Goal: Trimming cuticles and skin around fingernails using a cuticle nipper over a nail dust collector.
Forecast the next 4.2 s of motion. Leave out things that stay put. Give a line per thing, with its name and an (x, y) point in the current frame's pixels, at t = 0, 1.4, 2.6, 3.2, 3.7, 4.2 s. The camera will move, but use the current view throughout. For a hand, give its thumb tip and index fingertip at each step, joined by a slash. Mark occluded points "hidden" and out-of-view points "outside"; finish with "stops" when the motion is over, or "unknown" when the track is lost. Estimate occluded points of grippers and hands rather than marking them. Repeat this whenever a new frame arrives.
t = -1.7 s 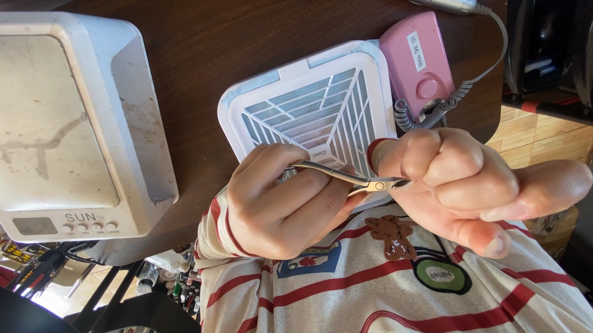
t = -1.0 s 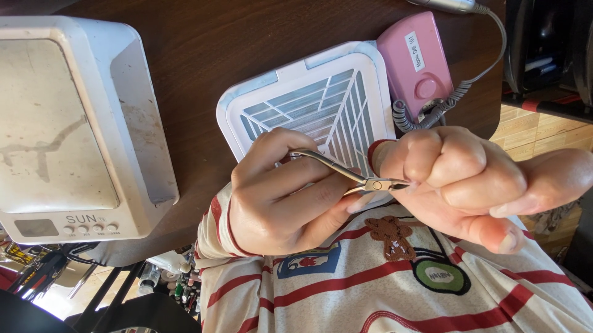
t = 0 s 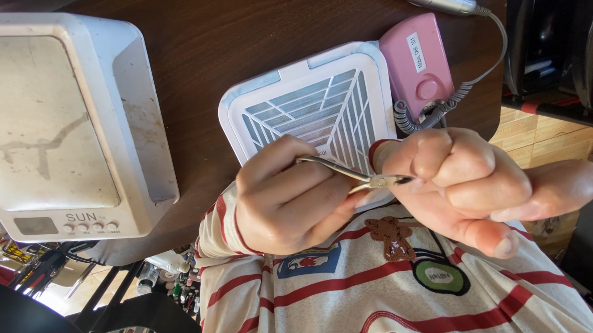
metal cuticle nipper: (355, 175) (338, 177) (336, 175) (333, 176) (330, 177) (328, 176)
left hand: (360, 199)/(348, 189) (345, 196)/(336, 187) (341, 188)/(328, 184) (341, 188)/(323, 184) (348, 184)/(318, 181) (334, 191)/(319, 182)
right hand: (503, 242)/(542, 219) (470, 242)/(491, 212) (470, 234)/(489, 199) (467, 245)/(478, 197) (479, 246)/(469, 191) (505, 248)/(486, 185)

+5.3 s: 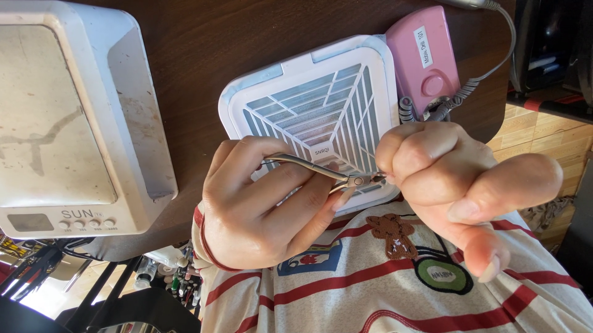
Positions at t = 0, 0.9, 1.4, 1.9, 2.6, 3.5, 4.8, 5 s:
metal cuticle nipper: (332, 174) (330, 174) (331, 171) (330, 173) (333, 177) (345, 175) stops
left hand: (338, 186)/(323, 185) (338, 192)/(320, 183) (336, 182)/(321, 182) (337, 181)/(315, 181) (340, 187)/(313, 191) (348, 188)/(329, 184) (353, 195)/(346, 185) (350, 195)/(326, 196)
right hand: (489, 268)/(475, 205) (511, 271)/(476, 194) (506, 268)/(472, 194) (492, 270)/(458, 194) (568, 200)/(505, 148) (551, 211)/(506, 166) (533, 239)/(502, 187) (539, 233)/(505, 181)

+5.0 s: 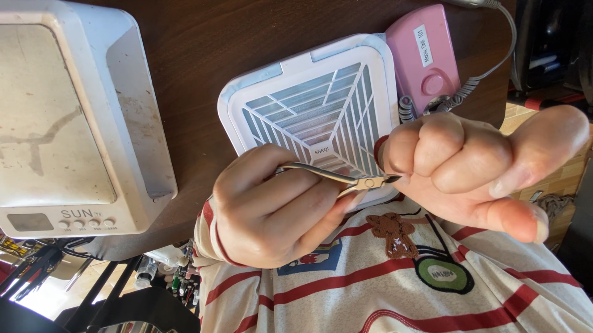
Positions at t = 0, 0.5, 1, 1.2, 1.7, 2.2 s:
metal cuticle nipper: (343, 179) (334, 180) (336, 179) (335, 179) (334, 179) (325, 193)
left hand: (349, 195)/(325, 196) (341, 195)/(326, 188) (343, 194)/(331, 188) (343, 195)/(330, 186) (343, 195)/(330, 187) (339, 211)/(315, 206)
right hand: (539, 233)/(504, 180) (543, 266)/(498, 201) (533, 271)/(498, 202) (533, 274)/(498, 202) (516, 277)/(492, 201) (540, 260)/(483, 194)

